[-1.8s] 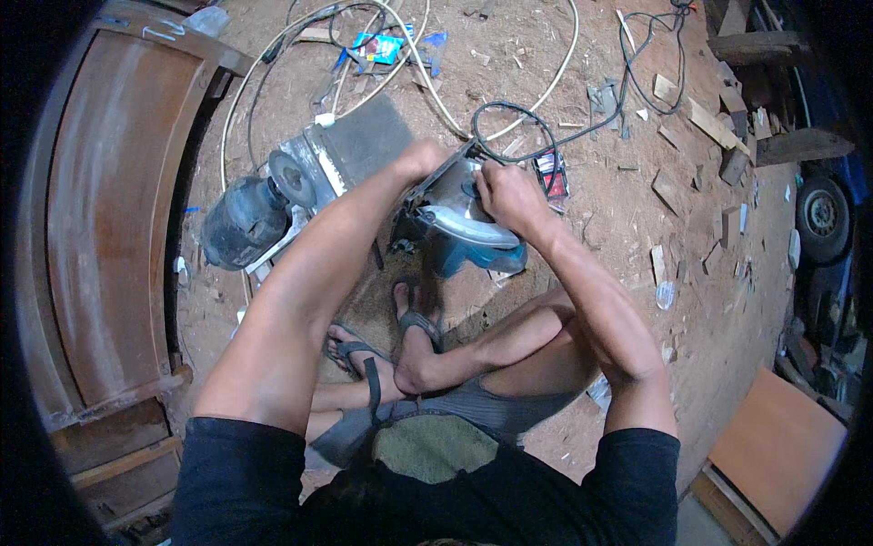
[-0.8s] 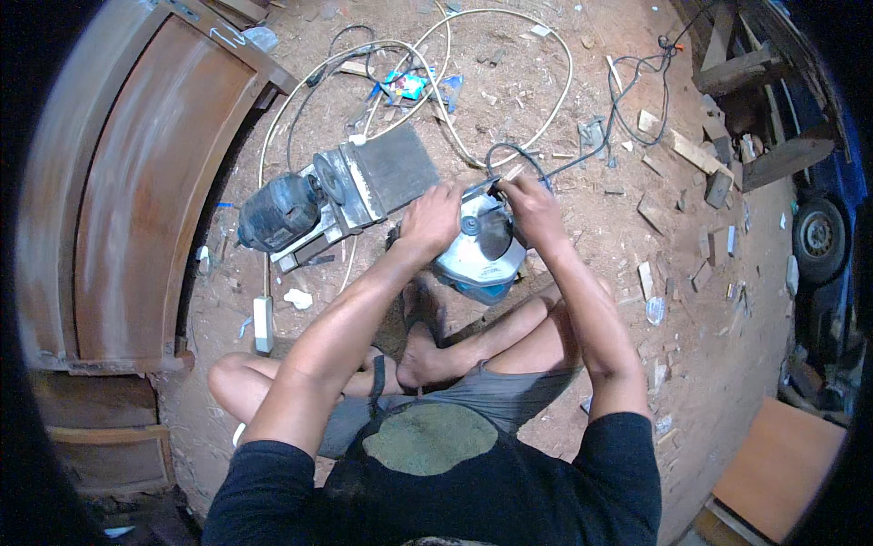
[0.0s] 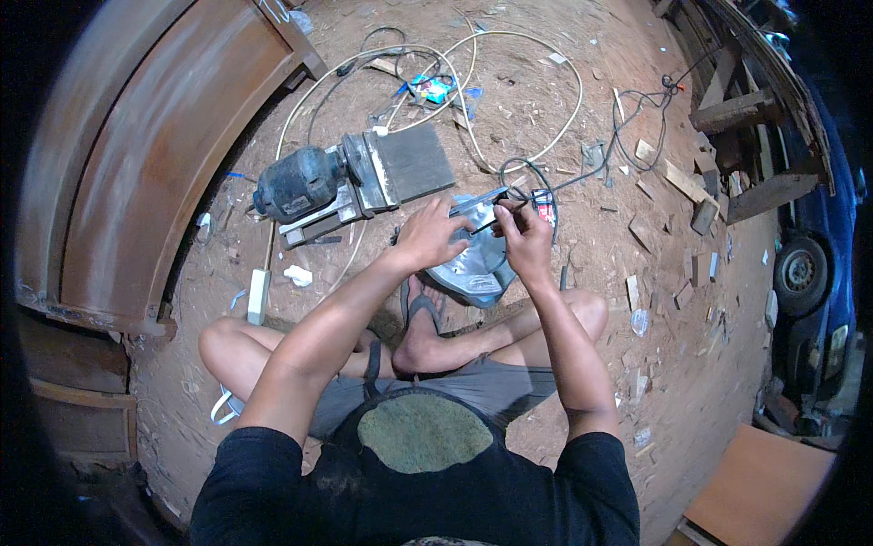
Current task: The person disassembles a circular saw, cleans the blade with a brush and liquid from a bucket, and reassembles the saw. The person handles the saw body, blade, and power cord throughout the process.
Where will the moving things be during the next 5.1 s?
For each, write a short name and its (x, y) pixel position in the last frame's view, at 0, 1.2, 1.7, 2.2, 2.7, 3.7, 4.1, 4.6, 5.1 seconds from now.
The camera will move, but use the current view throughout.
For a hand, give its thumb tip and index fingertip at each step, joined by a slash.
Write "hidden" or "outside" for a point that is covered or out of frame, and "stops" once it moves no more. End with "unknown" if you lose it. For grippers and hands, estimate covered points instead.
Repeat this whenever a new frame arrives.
black hex key: (488, 224) hidden hidden hidden hidden hidden hidden (512, 208) (499, 213)
left hand: (464, 246)/(470, 228) (468, 237)/(476, 219) (470, 236)/(469, 222) (465, 239)/(468, 221) (463, 244)/(465, 226) (464, 241)/(458, 226) (462, 244)/(460, 229) (463, 242)/(456, 233) (463, 241)/(452, 232)
right hand: (499, 210)/(499, 206) (483, 219)/(484, 214) (485, 223)/(489, 216) (478, 221)/(480, 213) (473, 225)/(474, 212) (472, 227)/(473, 216) (481, 224)/(477, 213) (507, 230)/(504, 222) (497, 236)/(496, 227)

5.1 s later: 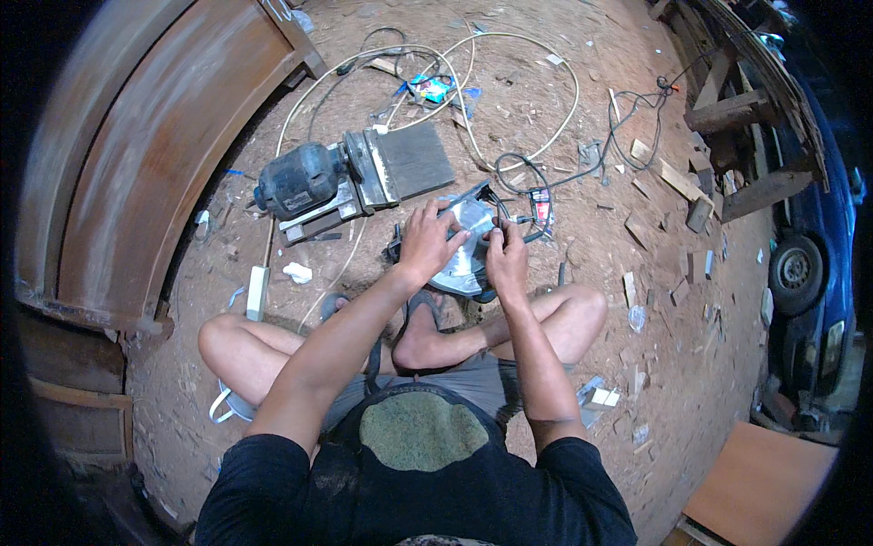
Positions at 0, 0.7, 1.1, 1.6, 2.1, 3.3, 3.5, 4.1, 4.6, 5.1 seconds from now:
black hex key: (501, 209) (498, 211) (495, 213) (490, 214) (481, 216) (480, 218) (486, 227) hidden hidden (476, 253)
dark round blade flange with bolt: hidden hidden hidden hidden hidden (452, 244) (450, 250) (449, 254) (454, 254) (456, 266)
left hand: (465, 235)/(455, 227) (463, 239)/(452, 231) (463, 243)/(451, 235) (460, 242)/(450, 232) (455, 241)/(451, 232) (453, 258)/(447, 234) (449, 266)/(447, 240) (451, 267)/(446, 242) (453, 267)/(446, 240) (433, 208)/(438, 220)
right hand: (499, 231)/(498, 222) (496, 236)/(495, 227) (493, 238)/(493, 230) (487, 236)/(488, 229) (483, 237)/(484, 233) (478, 243)/(481, 233) (484, 252)/(489, 244) (488, 246)/(492, 242) (465, 254)/(466, 264) (467, 266)/(470, 269)

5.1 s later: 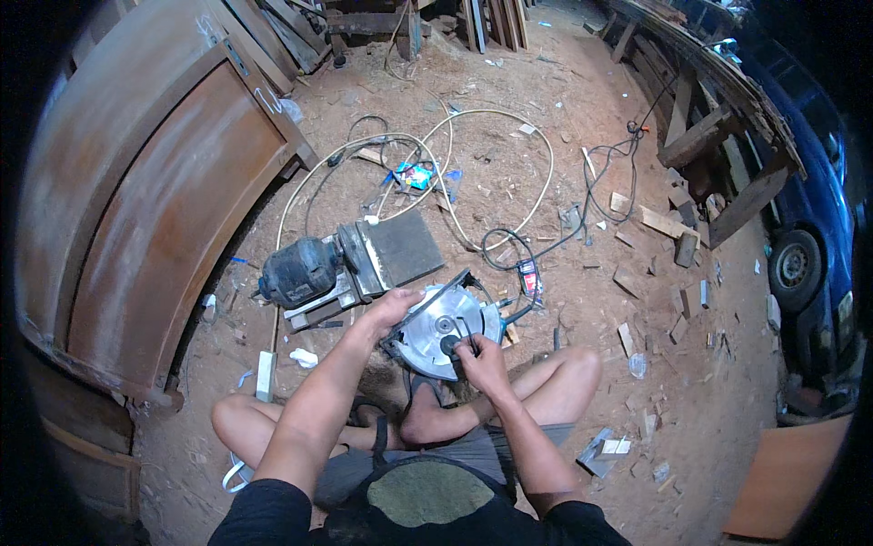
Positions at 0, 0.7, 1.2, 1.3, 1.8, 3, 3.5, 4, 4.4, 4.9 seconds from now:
round steel saw blade: (445, 324) (327, 338) (354, 347) (359, 339) (402, 286) (411, 249) stops
black hex key: (468, 332) (471, 344) (473, 334) (479, 333) (477, 335) (468, 306) (480, 305) (471, 299) (458, 305) (451, 310)
dark round blade flange with bolt: (450, 345) (453, 349) (463, 343) (469, 343) (468, 345) (460, 323) (462, 327) (461, 323) (451, 323) (447, 323)
left hand: (424, 294)/(430, 304) (295, 322)/(307, 325) (320, 336)/(329, 341) (324, 330)/(335, 336) (382, 267)/(380, 270) (450, 334)/(446, 312) stops
right hand: (460, 345)/(464, 347) (461, 346)/(466, 351) (462, 341)/(465, 344) (466, 341)/(468, 344) (467, 342)/(470, 346) (462, 318)/(473, 327) (465, 319)/(468, 322) (463, 317)/(463, 313) (453, 321)/(460, 317) (452, 324)/(457, 318)

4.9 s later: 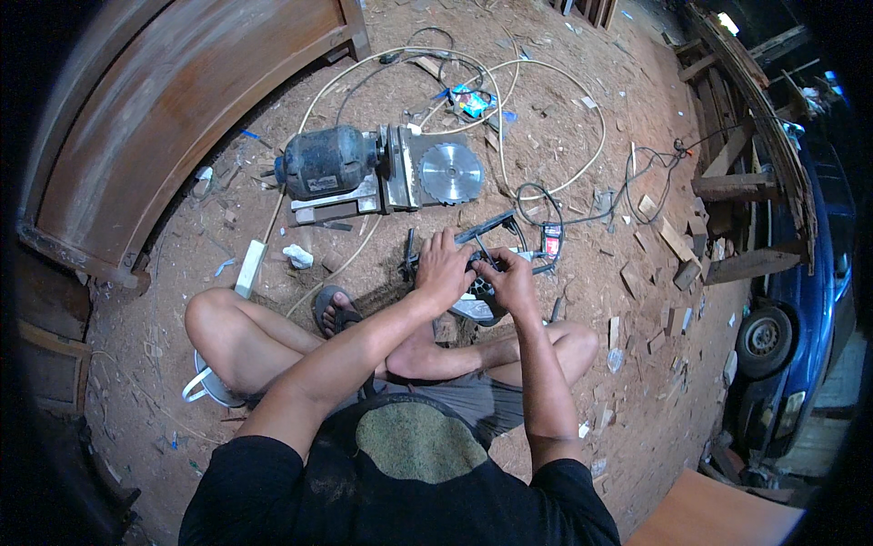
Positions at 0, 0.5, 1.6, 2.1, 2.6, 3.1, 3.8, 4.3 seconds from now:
teal and silver circular saw: (477, 287) (476, 290) (471, 281) (469, 282) (477, 288) (469, 291) (446, 293) (594, 235)
black hex key: (483, 248) (480, 251) (473, 246) (476, 249) (516, 245) (501, 256) hidden hidden
dark round blade flange with bolt: (475, 261) (473, 263) (468, 260) (466, 263) (464, 273) (455, 275) (433, 279) (591, 220)
left hand: (474, 273)/(473, 246) (470, 274)/(472, 249) (463, 267)/(463, 248) (465, 269)/(462, 245) (467, 287)/(453, 259) (445, 279)/(435, 263) (412, 261)/(402, 248) (298, 229)/(293, 217)
right hand: (479, 263)/(485, 258) (475, 258)/(493, 263) (475, 260)/(486, 260) (473, 258)/(488, 262) (507, 262)/(531, 260) (497, 269)/(510, 268) (484, 273)/(493, 277) (621, 236)/(623, 245)

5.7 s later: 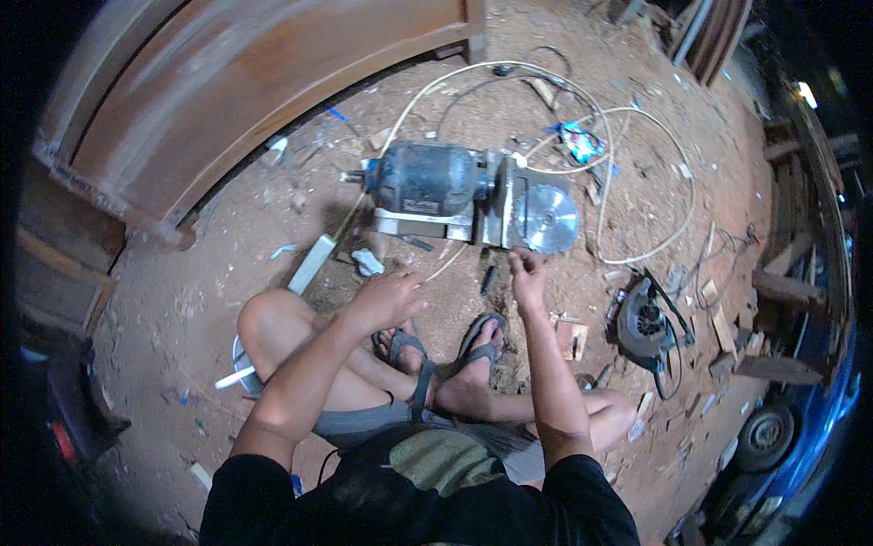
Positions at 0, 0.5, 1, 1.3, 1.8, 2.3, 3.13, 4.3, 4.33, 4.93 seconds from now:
white three-socket power strip: (312, 263) (312, 263) (312, 263) (333, 241) (307, 220) (351, 233) (338, 151) (348, 136) (349, 135) (328, 126)
black power plug with cord: (503, 70) (503, 70) (503, 70) (503, 70) (503, 70) (503, 70) (503, 70) (359, 106) (358, 107) (347, 146)
left hand: (423, 305)/(419, 282) (420, 308)/(420, 282) (361, 268)/(351, 256) (330, 258)/(318, 248) (315, 199)/(314, 205) (359, 226)/(362, 235) (340, 117)/(341, 119) (334, 111)/(341, 108) (332, 109)/(341, 106) (299, 108)/(315, 104)
right hand: (513, 253)/(513, 250) (577, 259)/(577, 255) (481, 271)/(479, 266) (440, 286)/(439, 281) (437, 304)/(437, 297) (440, 301)/(443, 308) (511, 99)/(521, 93) (378, 107)/(380, 91) (368, 112)/(374, 98) (351, 150)/(356, 134)

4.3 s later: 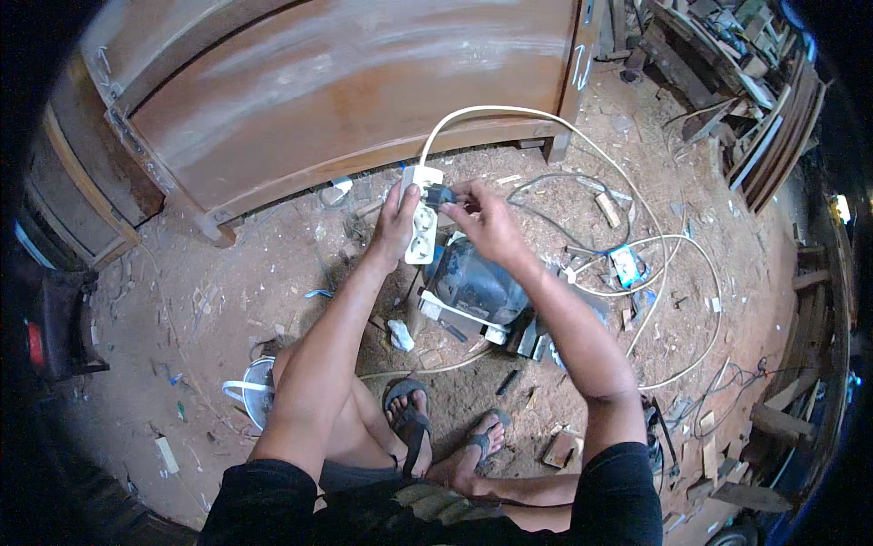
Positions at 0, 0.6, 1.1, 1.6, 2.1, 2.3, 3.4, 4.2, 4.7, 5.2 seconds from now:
white three-socket power strip: (420, 216) (403, 199) (398, 188) (355, 179) (370, 274) stops
black power plug with cord: (439, 195) (419, 231) (413, 222) (363, 211) (361, 296) stops
bench grinder motor with metal table: (488, 292) (488, 292) (488, 292) (488, 292) (488, 292) (488, 292) (497, 292) (494, 290) (502, 286) (507, 286)
left hand: (412, 188)/(420, 185) (380, 176)/(396, 173) (375, 167)/(386, 161) (331, 157)/(362, 149) (309, 169)/(306, 147) outside (252, 372)/(238, 341) (299, 361)/(288, 345) (309, 366)/(297, 352) (312, 360)/(300, 347)
right hand: (449, 208)/(457, 192) (423, 243)/(431, 225) (403, 235)/(416, 218) (361, 229)/(365, 217) (582, 310)/(588, 292) (624, 382)/(621, 374) (517, 356)/(540, 344) (505, 349)/(540, 343) (518, 345)/(547, 341) (526, 344)/(544, 346)

